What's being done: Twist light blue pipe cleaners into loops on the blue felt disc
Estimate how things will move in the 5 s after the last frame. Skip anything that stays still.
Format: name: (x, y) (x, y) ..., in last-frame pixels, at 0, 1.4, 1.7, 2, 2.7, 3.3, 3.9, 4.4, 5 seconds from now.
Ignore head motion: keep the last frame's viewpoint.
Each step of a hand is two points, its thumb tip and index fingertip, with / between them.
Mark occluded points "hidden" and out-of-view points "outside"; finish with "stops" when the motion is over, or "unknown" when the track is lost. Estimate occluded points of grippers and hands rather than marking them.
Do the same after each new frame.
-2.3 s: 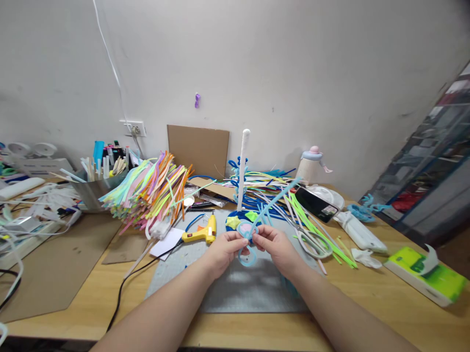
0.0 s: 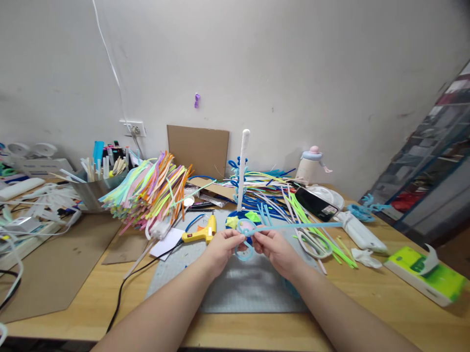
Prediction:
light blue looped pipe cleaner: (248, 235) (252, 244) (252, 246) (253, 243) (252, 241) (251, 240) (253, 255) (253, 252) (255, 251)
left hand: (246, 237)/(244, 240) (253, 242)/(249, 247) (254, 246)/(251, 249) (252, 242)/(250, 247) (253, 244)/(253, 244) (252, 242)/(250, 246) (253, 261)/(257, 260) (253, 256)/(253, 258) (253, 256)/(254, 260)
right hand: (255, 232)/(255, 239) (260, 227)/(259, 231) (260, 229)/(260, 237) (257, 233)/(258, 237) (254, 237)/(252, 240) (254, 237)/(250, 239) (260, 266)/(243, 248) (257, 259)/(250, 250) (255, 258)/(249, 248)

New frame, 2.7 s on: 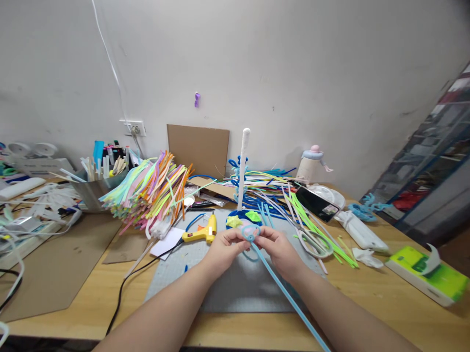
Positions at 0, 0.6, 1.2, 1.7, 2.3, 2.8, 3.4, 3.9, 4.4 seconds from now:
light blue looped pipe cleaner: (252, 241) (251, 239) (253, 255) (253, 251) (256, 250) (255, 250) (251, 238) (253, 244) (256, 252)
left hand: (253, 244)/(253, 243) (252, 242)/(250, 245) (253, 260)/(257, 260) (253, 256)/(253, 258) (253, 256)/(254, 260) (253, 257)/(253, 260) (250, 242)/(247, 247) (254, 244)/(249, 248) (256, 252)/(250, 255)
right hand: (254, 236)/(252, 239) (254, 236)/(251, 239) (260, 265)/(243, 247) (257, 259)/(251, 249) (256, 258)/(250, 247) (255, 260)/(254, 251) (253, 243)/(248, 232) (251, 239)/(252, 242) (255, 233)/(256, 237)

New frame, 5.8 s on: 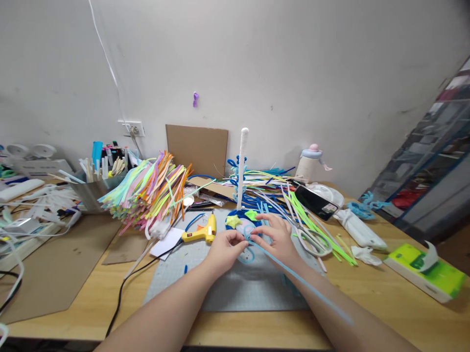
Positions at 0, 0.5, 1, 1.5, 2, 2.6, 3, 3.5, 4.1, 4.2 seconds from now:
light blue looped pipe cleaner: (250, 242) (248, 241) (248, 241) (253, 245) (252, 244) (254, 250) (246, 234) (252, 242) (253, 245) (253, 245)
left hand: (250, 243)/(246, 246) (247, 242)/(247, 246) (248, 243)/(248, 246) (253, 244)/(248, 248) (254, 245)/(247, 248) (255, 250)/(249, 253) (245, 235)/(242, 240) (254, 246)/(248, 249) stops
right hand: (253, 236)/(253, 235) (251, 238)/(252, 240) (250, 238)/(250, 242) (259, 226)/(255, 229) (256, 230)/(251, 226) (254, 232)/(250, 230) (260, 228)/(257, 220) (260, 230)/(257, 231) (261, 225)/(262, 230) (261, 225)/(262, 231)

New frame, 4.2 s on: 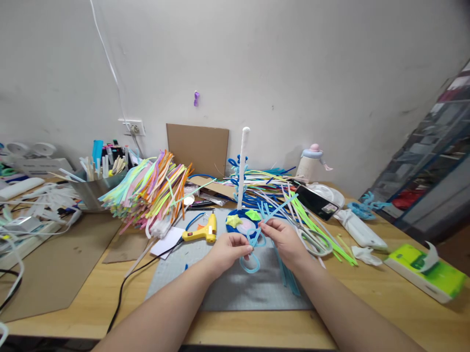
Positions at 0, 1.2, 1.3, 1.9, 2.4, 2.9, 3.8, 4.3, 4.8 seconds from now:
left hand: (256, 248)/(250, 251) (256, 246)/(250, 250) (254, 247)/(250, 250) (252, 244)/(249, 248) (252, 245)/(250, 249) (257, 248)/(252, 251) (249, 241)/(254, 234) stops
right hand: (262, 224)/(263, 231) (262, 224)/(261, 227) (262, 224)/(263, 224) (259, 229)/(260, 223) (259, 231)/(265, 233) (260, 231)/(267, 229) (254, 238)/(266, 236) stops

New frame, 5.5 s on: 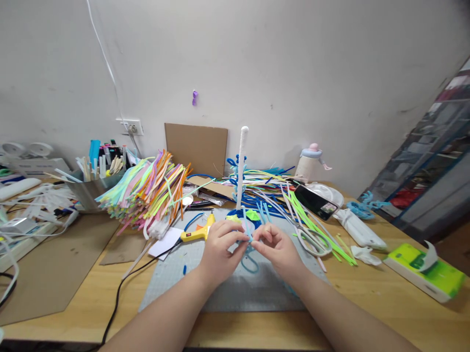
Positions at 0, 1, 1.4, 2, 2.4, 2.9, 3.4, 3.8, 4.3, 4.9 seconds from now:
light blue looped pipe cleaner: (249, 246) (255, 248) (254, 247) (249, 244) (244, 251) (242, 259) (241, 260) (241, 258) (248, 242) (249, 238)
right hand: (254, 242)/(271, 243) (262, 252)/(279, 267) (263, 249)/(278, 264) (257, 237)/(265, 237) (259, 231)/(253, 233) (250, 240)/(253, 245) (249, 240)/(252, 246) (251, 236)/(252, 241) (256, 229)/(258, 236) (258, 228)/(258, 235)

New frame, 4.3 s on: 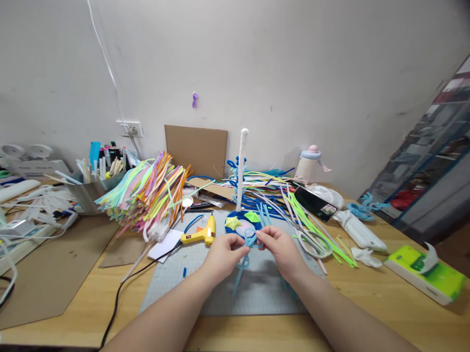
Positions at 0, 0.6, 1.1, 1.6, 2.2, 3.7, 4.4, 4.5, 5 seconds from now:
left hand: (251, 249)/(247, 251) (246, 248)/(248, 240) (248, 244)/(246, 248) (251, 245)/(247, 250) (251, 242)/(247, 250) (243, 241)/(246, 247) (245, 239)/(248, 235) (244, 237)/(246, 234) (245, 244)/(247, 245)
right hand: (256, 231)/(258, 238) (258, 230)/(258, 237) (257, 231)/(256, 238) (256, 233)/(255, 236) (257, 231)/(255, 235) (254, 240)/(250, 225) (258, 231)/(258, 235) (257, 231)/(257, 235) (259, 230)/(253, 228)

